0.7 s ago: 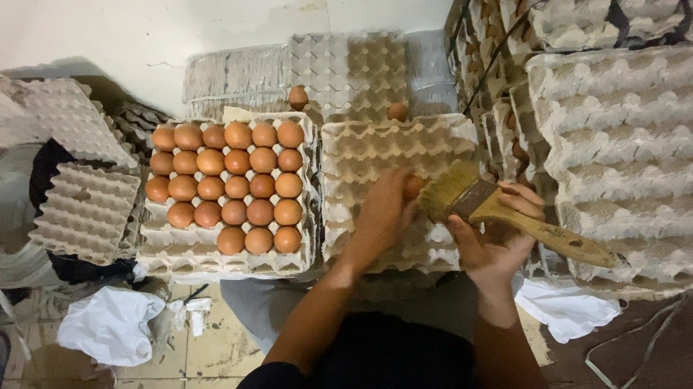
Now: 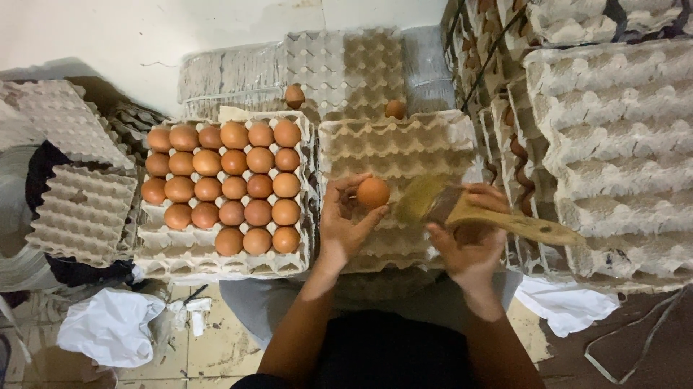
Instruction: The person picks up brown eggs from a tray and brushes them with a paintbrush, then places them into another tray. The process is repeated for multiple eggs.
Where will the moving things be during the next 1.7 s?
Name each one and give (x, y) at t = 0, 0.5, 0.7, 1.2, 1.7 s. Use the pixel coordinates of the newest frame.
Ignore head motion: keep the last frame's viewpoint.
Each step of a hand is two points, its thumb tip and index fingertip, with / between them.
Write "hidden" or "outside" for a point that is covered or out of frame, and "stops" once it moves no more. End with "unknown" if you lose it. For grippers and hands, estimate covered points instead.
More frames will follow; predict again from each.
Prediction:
wooden-handled paintbrush: (472, 213) (466, 212) (464, 197) (443, 210) (413, 232)
brown egg: (372, 192) (382, 207) (385, 209) hidden hidden
left hand: (389, 209)/(362, 179) (389, 223)/(384, 193) (392, 226)/(393, 195) (374, 212)/(391, 193) (368, 204)/(388, 193)
right hand: (426, 222)/(477, 200) (417, 233)/(461, 200) (426, 216)/(468, 188) (401, 228)/(442, 191) (380, 251)/(404, 216)

